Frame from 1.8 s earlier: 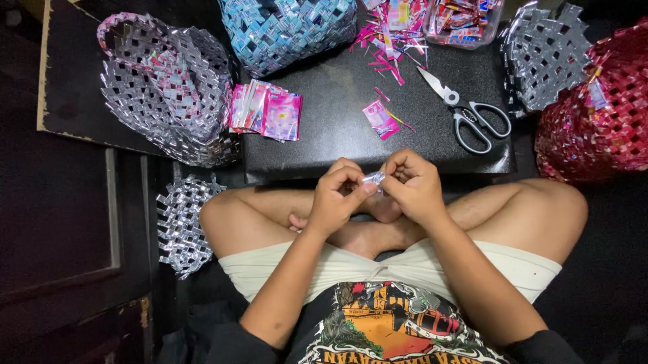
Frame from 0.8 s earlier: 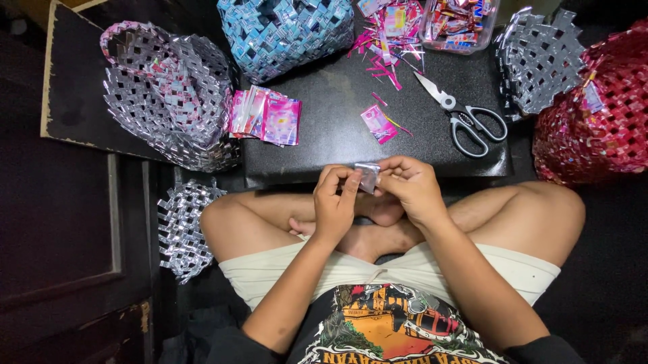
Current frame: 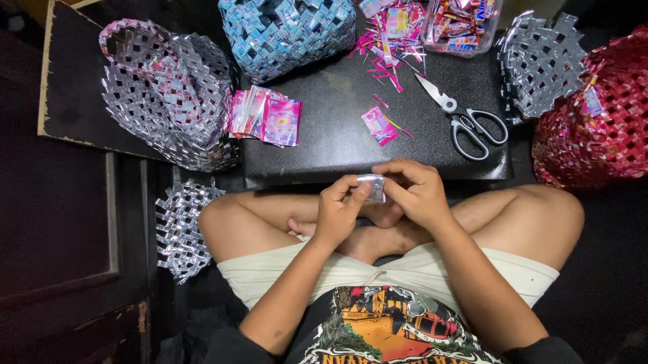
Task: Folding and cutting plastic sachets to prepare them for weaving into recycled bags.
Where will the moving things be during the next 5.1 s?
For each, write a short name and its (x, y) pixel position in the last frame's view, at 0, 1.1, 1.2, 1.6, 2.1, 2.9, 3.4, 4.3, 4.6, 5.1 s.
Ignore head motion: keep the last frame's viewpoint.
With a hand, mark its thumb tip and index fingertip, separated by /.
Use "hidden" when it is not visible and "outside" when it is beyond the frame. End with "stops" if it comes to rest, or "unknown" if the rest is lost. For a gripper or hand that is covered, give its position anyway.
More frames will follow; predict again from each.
silver foil sachet: (372, 188) (373, 177) (373, 174) (402, 147) hidden hidden hidden hidden hidden hidden
pink plastic sachet: (380, 126) (380, 126) (380, 126) (380, 126) (378, 125) (352, 111) (350, 116) (347, 113) stops
left hand: (371, 187)/(370, 193) (379, 194)/(358, 170) (371, 186)/(361, 173) (366, 160)/(363, 145) (379, 124)/(371, 115) (352, 111)/(345, 116) (345, 115)/(336, 113) (348, 114)/(350, 107) stops
right hand: (383, 183)/(377, 175) (384, 174)/(389, 160) (385, 172)/(387, 164) (412, 156)/(418, 151) (559, 82)/(564, 61) (380, 122)/(379, 101) (378, 116)/(379, 101) (415, 111)/(420, 104) (399, 144)/(393, 139) (376, 71)/(367, 58)

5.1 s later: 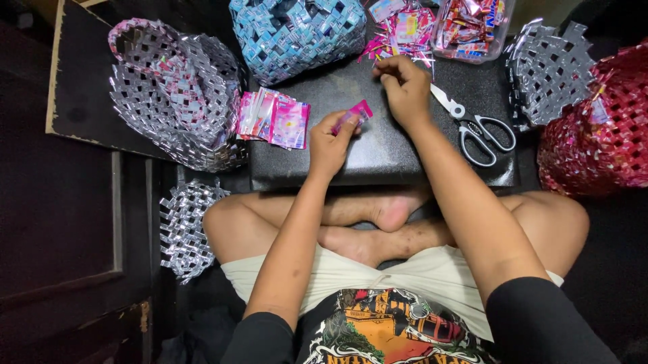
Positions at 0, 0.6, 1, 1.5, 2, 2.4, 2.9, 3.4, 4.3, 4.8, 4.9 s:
pink plastic sachet: (353, 117) (373, 132) (378, 144) (380, 152) (384, 160) (371, 132) (367, 119) (366, 121) (345, 128) (361, 138) (357, 141)
scissors with gray and black handles: (465, 118) (465, 118) (465, 118) (465, 118) (465, 118) (465, 118) (465, 118) (465, 118) (465, 118) (472, 126) (468, 139)
left hand: (355, 121)/(357, 118) (374, 133)/(366, 150) (376, 144)/(366, 154) (377, 147)/(375, 143) (382, 161)/(369, 163) (371, 142)/(368, 148) (369, 137)/(374, 134) (369, 136)/(370, 125) (352, 126)/(359, 125) (364, 145)/(373, 138) (359, 146)/(366, 144)
right hand: (387, 79)/(379, 66) (384, 125)/(373, 114) (388, 140)/(381, 131) (389, 143)/(387, 145) (391, 148)/(389, 152) (384, 139)/(379, 128) (378, 139)/(382, 130) (375, 133)/(375, 138) (388, 148)/(390, 142) (483, 162)/(497, 134) (473, 174)/(488, 146)

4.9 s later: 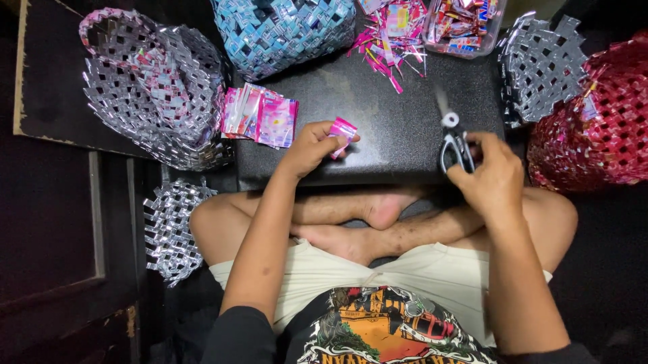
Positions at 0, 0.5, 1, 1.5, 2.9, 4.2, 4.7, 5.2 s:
pink plastic sachet: (342, 135) (344, 153) (346, 168) (345, 169) (343, 159) (358, 188) (364, 182) (367, 176)
scissors with gray and black handles: (453, 131) (403, 192) (377, 209) (376, 207) (376, 199) (428, 132) (432, 127) (432, 127)
left hand: (345, 140)/(352, 139) (337, 161)/(346, 164) (341, 177)/(344, 186) (340, 178)/(342, 187) (339, 169)/(339, 178) (370, 200)/(375, 181) (372, 202)/(377, 179) (375, 206)/(376, 184)
right hand: (458, 166)/(472, 138) (389, 236)/(394, 184) (368, 241)/(367, 202) (369, 233)/(367, 202) (366, 219)/(365, 198) (428, 158)/(447, 131) (391, 174)/(389, 165) (368, 161)/(367, 169)

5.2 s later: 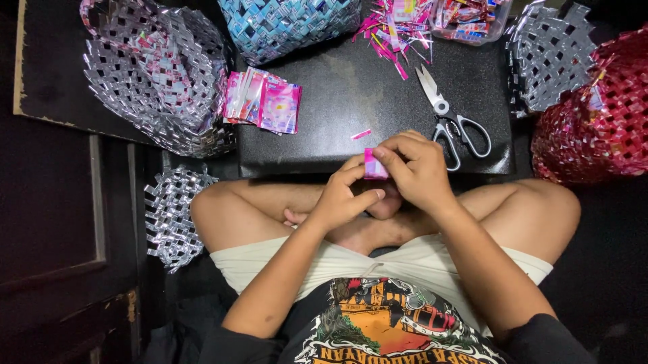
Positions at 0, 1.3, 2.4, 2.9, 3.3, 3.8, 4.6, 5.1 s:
pink plastic sachet: (376, 165) (368, 172) (353, 157) stops
scissors with gray and black handles: (447, 115) (449, 124) (379, 203) (377, 200) (377, 200) (377, 203) (377, 203) (393, 188)
left hand: (382, 196)/(384, 173) (384, 179)/(389, 177) (350, 161)/(346, 177) (352, 162)/(349, 178) stops
right hand: (378, 149)/(376, 158) (446, 155)/(464, 131) (369, 236)/(370, 196) (369, 227)/(368, 196) (368, 228)/(366, 197) (367, 225)/(366, 201) (365, 224)/(365, 201) (377, 210)/(380, 183)

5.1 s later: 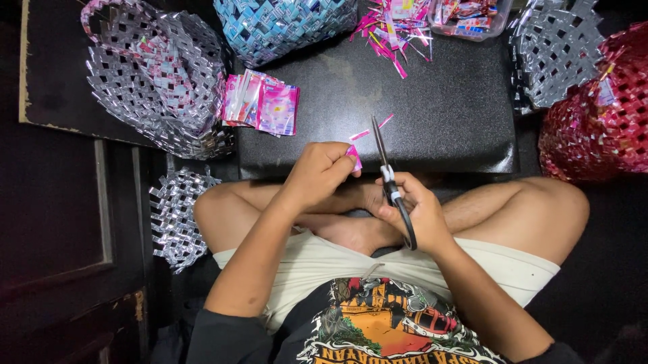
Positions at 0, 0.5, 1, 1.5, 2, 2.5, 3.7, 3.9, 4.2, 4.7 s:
scissors with gray and black handles: (392, 187) (378, 200) (377, 200) (376, 202) (383, 195) (376, 199) stops
right hand: (376, 209)/(379, 182) (366, 223)/(368, 198) (364, 222)/(367, 200) (364, 222)/(364, 200) (371, 216)/(372, 196) (365, 221)/(366, 197) (363, 227)/(366, 201) (363, 223)/(366, 200) stops

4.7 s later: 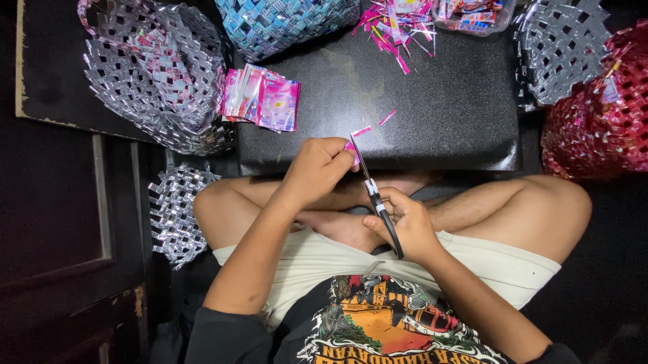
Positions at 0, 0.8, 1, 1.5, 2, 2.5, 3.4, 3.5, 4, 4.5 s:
pink plastic sachet: (352, 154) (357, 173) (366, 179) (366, 187) (371, 199) (373, 191) (383, 154) (375, 165) (375, 177) (369, 178)
scissors with gray and black handles: (376, 199) (463, 110) stops
left hand: (350, 156)/(350, 173) (360, 176)/(361, 190) (361, 175)/(367, 189) (366, 186)/(360, 192) (347, 201)/(354, 197) (367, 196)/(368, 191) (368, 186)/(366, 187) (352, 171)/(345, 154) (365, 178)/(362, 191) (379, 189)/(363, 195)
right hand: (365, 219)/(369, 199) (445, 138)/(458, 127) (374, 182)/(371, 147) (381, 191)/(373, 171) (390, 212)/(386, 201) (372, 203)/(375, 193) (390, 149)/(400, 169) (381, 162)/(393, 171) (378, 167)/(390, 172) (374, 172)/(374, 172)

